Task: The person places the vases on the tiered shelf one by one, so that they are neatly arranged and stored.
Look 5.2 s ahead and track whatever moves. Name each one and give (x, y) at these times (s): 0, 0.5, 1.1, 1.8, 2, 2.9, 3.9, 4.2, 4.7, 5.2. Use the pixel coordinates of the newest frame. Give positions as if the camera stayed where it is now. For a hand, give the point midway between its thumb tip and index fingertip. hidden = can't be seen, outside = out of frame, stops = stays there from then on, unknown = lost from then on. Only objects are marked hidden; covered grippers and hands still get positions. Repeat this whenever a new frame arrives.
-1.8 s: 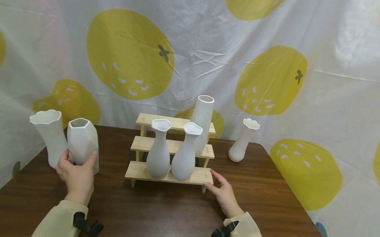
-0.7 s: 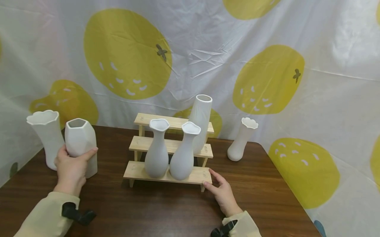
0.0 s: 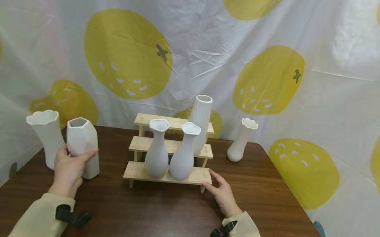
white faceted vase: (84, 147) (90, 140) (105, 126) (126, 118) (132, 116) (147, 117) (154, 117) stops
left hand: (94, 144) (100, 138) (114, 123) (135, 116) (140, 116) (154, 117) (160, 118) stops

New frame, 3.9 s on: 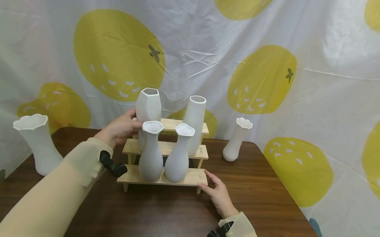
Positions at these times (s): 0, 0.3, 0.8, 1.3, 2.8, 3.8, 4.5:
left hand: (154, 119) (154, 119) (154, 119) (154, 119) (146, 123) (114, 137) (75, 149)

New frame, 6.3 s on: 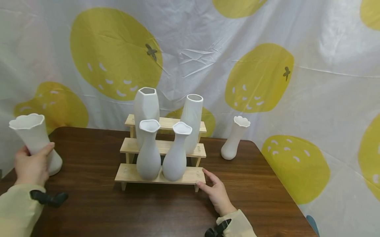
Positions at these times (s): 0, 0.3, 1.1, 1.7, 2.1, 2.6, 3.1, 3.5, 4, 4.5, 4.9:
large white scalloped vase: (38, 144) (38, 144) (38, 144) (43, 139) (55, 134) (71, 120) (88, 104) (99, 94) (118, 86) (127, 87) (134, 88)
left hand: (59, 139) (58, 140) (60, 140) (61, 136) (74, 130) (88, 119) (103, 103) (113, 94) (131, 88) (140, 88) (145, 91)

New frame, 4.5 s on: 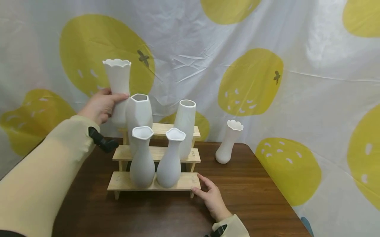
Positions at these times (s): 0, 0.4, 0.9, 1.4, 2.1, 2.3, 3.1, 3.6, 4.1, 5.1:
large white scalloped vase: (119, 93) (126, 93) (131, 94) stops
left hand: (133, 94) (138, 96) (142, 99) (142, 100) (137, 100) (130, 102) (114, 137) (116, 162) (119, 170) (121, 176)

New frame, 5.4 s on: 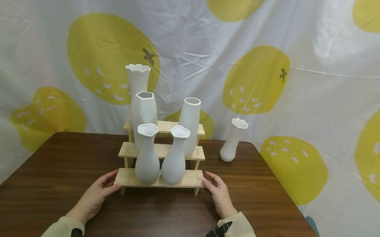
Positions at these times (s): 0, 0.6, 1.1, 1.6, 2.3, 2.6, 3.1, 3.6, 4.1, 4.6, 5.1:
small white scalloped vase: (233, 140) (233, 140) (233, 140) (233, 140) (233, 139) (234, 139) (233, 139) (232, 139) (232, 139) (233, 130) (232, 119)
right hand: (206, 171) (216, 165) (228, 153) (233, 141) (233, 137) (233, 136) (231, 138) (230, 138) (230, 136) (232, 128) (230, 118)

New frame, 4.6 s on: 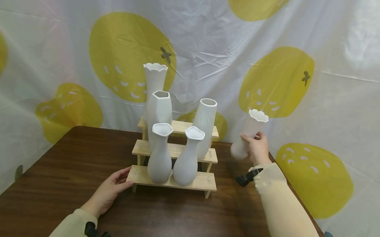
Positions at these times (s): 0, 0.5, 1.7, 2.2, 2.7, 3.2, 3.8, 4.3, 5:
small white scalloped vase: (248, 134) (249, 123) (229, 104) (222, 102) (216, 100) (214, 99) stops
right hand: (246, 132) (246, 121) (227, 103) (220, 104) (217, 104) (215, 104) stops

